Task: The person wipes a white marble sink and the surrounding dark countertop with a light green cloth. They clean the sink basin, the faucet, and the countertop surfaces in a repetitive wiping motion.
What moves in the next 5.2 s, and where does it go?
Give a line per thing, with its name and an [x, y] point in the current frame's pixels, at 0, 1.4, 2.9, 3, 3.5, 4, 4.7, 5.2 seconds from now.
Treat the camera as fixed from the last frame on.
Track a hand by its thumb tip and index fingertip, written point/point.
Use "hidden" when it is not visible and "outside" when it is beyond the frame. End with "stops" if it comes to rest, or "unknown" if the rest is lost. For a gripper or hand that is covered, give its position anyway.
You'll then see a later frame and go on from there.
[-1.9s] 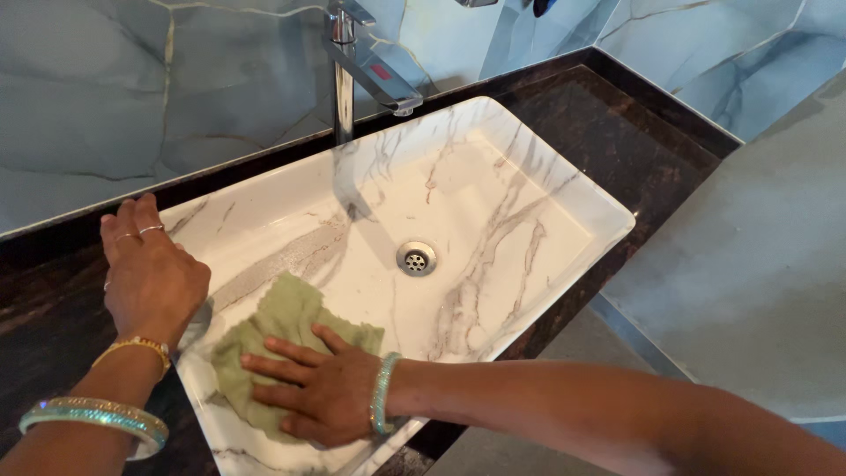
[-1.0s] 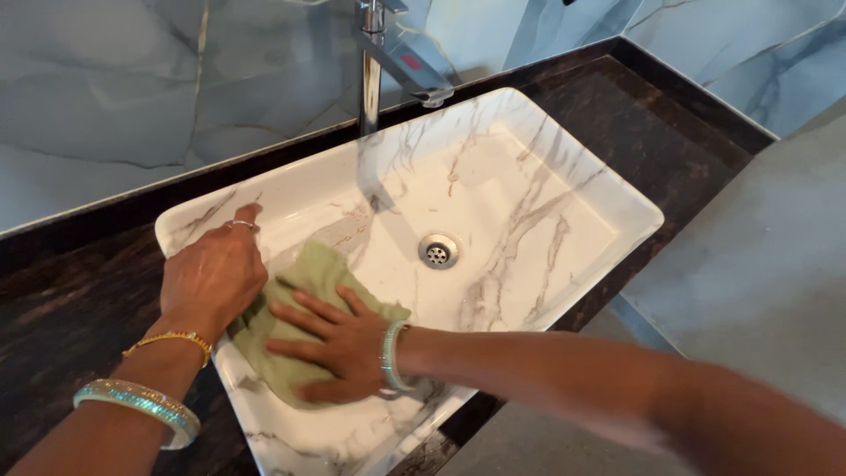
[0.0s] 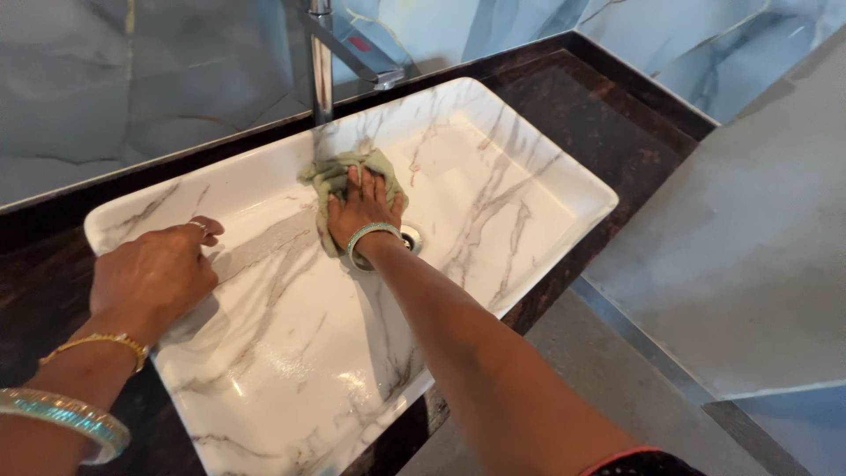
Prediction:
light green cloth: [346, 192] [315, 146] [287, 169] [296, 169] [347, 142] [445, 117] [457, 89] [481, 93]
left hand: [196, 265]/[216, 235] [174, 227]/[141, 186] [215, 253]/[179, 177] [227, 237]/[189, 155] [334, 179]/[319, 119] [374, 165]/[381, 102] [415, 167]/[394, 80] [408, 181]/[379, 90]
right hand: [333, 199]/[356, 167] [316, 157]/[323, 157] [271, 176]/[275, 134] [288, 173]/[288, 132] [378, 149]/[355, 123] [430, 128]/[450, 101] [446, 118]/[446, 79] [481, 113]/[504, 91]

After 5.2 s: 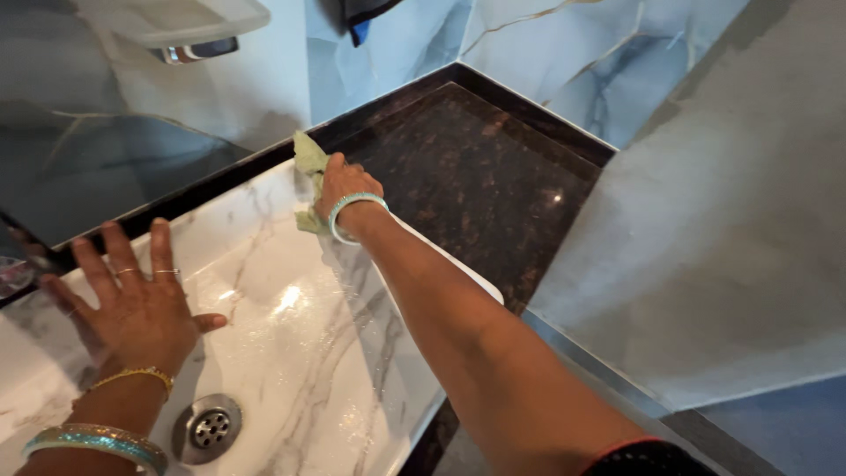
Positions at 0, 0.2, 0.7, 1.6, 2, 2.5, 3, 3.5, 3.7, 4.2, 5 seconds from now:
light green cloth: [313, 178] [353, 202] [443, 256] [374, 246] [304, 284] [325, 294] [233, 324] outside outside [115, 403] outside
left hand: [235, 306]/[152, 216] [239, 301]/[161, 218] [218, 301]/[209, 256] [230, 334]/[236, 254] [224, 340]/[214, 245] [125, 443]/[82, 360] outside/[12, 386] outside/[40, 413] outside/[31, 416] outside outside
right hand: [319, 202]/[342, 170] [355, 227]/[377, 200] [439, 286]/[445, 245] [329, 242]/[331, 209] [260, 311]/[251, 272] [320, 309]/[312, 303] [149, 313]/[146, 293] outside outside [23, 401]/[25, 380] outside

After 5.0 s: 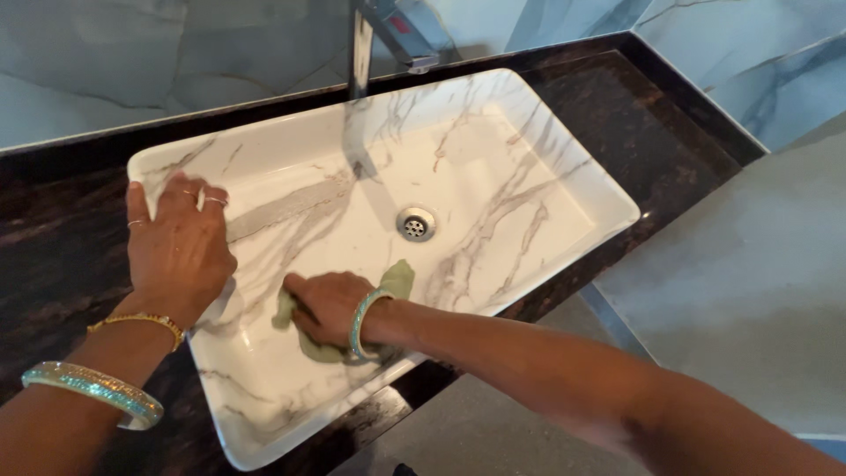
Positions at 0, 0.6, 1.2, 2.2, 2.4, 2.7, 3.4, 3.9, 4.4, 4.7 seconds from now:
light green cloth: [338, 312] [262, 228] [261, 346] [441, 285] [405, 310] [351, 338] [462, 273] [342, 342] [473, 271] [480, 261]
left hand: [211, 247]/[222, 195] [167, 218]/[132, 191] [149, 223]/[109, 201] [229, 354]/[145, 284] [231, 341]/[148, 285] [239, 320]/[154, 272] [231, 333]/[182, 253] [266, 279]/[227, 261] [257, 299]/[234, 278] [258, 320]/[242, 317]
right hand: [297, 316]/[302, 296] [198, 194]/[207, 180] [239, 368]/[232, 343] [397, 334]/[427, 325] [352, 348]/[365, 349] [255, 423]/[265, 418] [448, 296]/[459, 300] [267, 427]/[274, 409] [477, 277]/[498, 284] [426, 292]/[449, 299]

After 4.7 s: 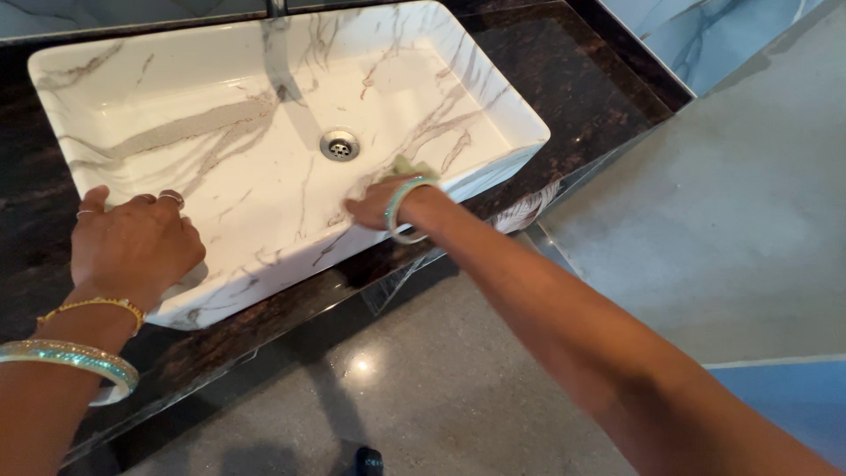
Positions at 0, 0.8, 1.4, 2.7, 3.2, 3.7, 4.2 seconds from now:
light green cloth: [400, 175] [233, 173] [237, 76] [469, 154] [398, 194] [311, 168] [298, 123]
left hand: [177, 222]/[166, 224] [188, 201]/[171, 174] [239, 123]/[207, 92] [341, 187]/[329, 138] [304, 216]/[250, 163] [270, 223]/[209, 153] [271, 224]/[197, 148]
right hand: [346, 202]/[376, 216] [204, 228]/[183, 188] [235, 112]/[218, 87] [429, 147]/[461, 154] [345, 194]/[376, 204] [259, 163]/[287, 158] [269, 146]/[275, 121]

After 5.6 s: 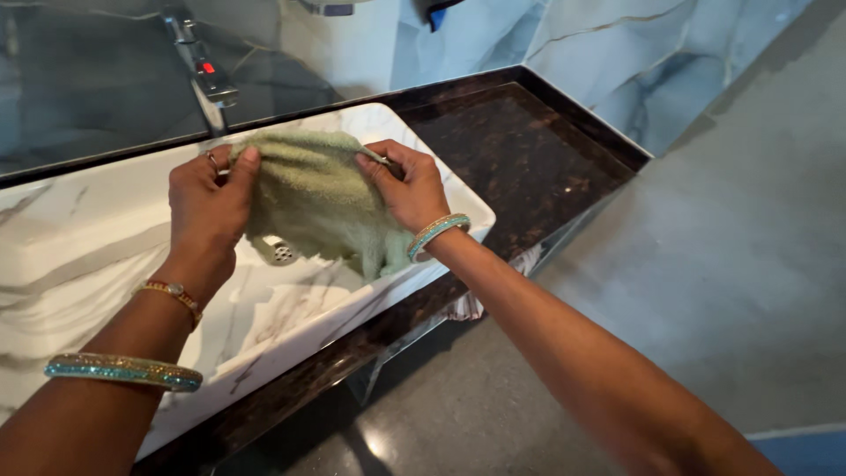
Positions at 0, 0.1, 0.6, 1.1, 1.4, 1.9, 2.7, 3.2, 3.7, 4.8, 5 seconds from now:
light green cloth: [321, 198] [338, 195] [443, 154] [468, 165] [467, 192] [453, 171] [444, 205] [396, 153] [381, 144] [488, 110] [453, 110]
left hand: [256, 151]/[262, 156] [278, 151]/[279, 147] [389, 103]/[385, 100] [405, 124]/[411, 130] [414, 158]/[410, 157] [406, 166]/[396, 133] [395, 143]/[376, 113] [393, 131]/[368, 107] [390, 149]/[365, 114] [410, 148]/[378, 138] [410, 146]/[382, 138]
right hand: [360, 163]/[358, 161] [383, 157]/[380, 150] [488, 96]/[483, 89] [511, 188]/[492, 175] [467, 183]/[452, 167] [435, 175]/[429, 155] [426, 220]/[416, 202] [385, 171]/[368, 146] [371, 149]/[354, 136] [473, 112]/[474, 98] [434, 117]/[441, 102]

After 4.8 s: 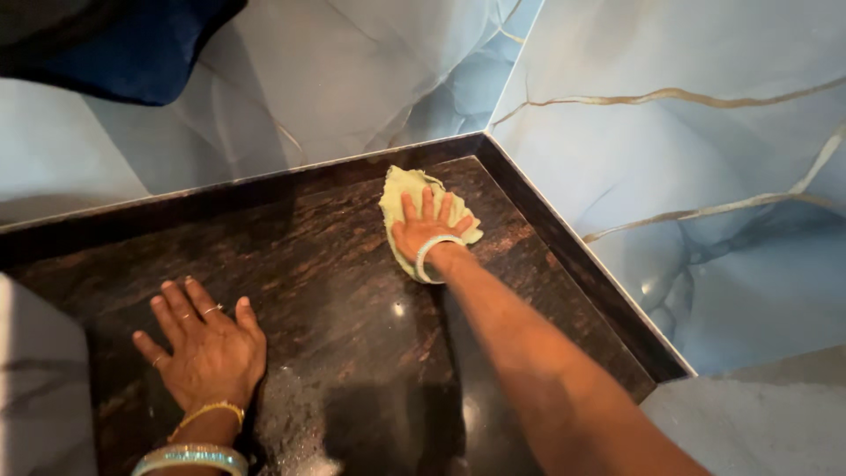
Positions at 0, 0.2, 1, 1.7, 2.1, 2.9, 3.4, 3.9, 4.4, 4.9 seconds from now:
light green cloth: [423, 218] [359, 217] [336, 209] [453, 195] [384, 315] [379, 204] [459, 198] [526, 246] [638, 346] [552, 264]
left hand: [239, 302]/[182, 280] [243, 297]/[193, 278] [252, 292]/[214, 266] [263, 272]/[236, 244] [270, 273]/[248, 248] [319, 239]/[278, 223] [326, 248]/[272, 219] [381, 265]/[352, 233] [466, 285]/[430, 261] [416, 234]/[375, 219]
right hand: [392, 224]/[407, 193] [317, 233]/[345, 197] [310, 221]/[307, 197] [427, 203]/[438, 173] [358, 361]/[352, 299] [344, 207]/[369, 176] [429, 195]/[455, 171] [497, 249]/[521, 216] [603, 353]/[623, 307] [528, 265]/[545, 228]

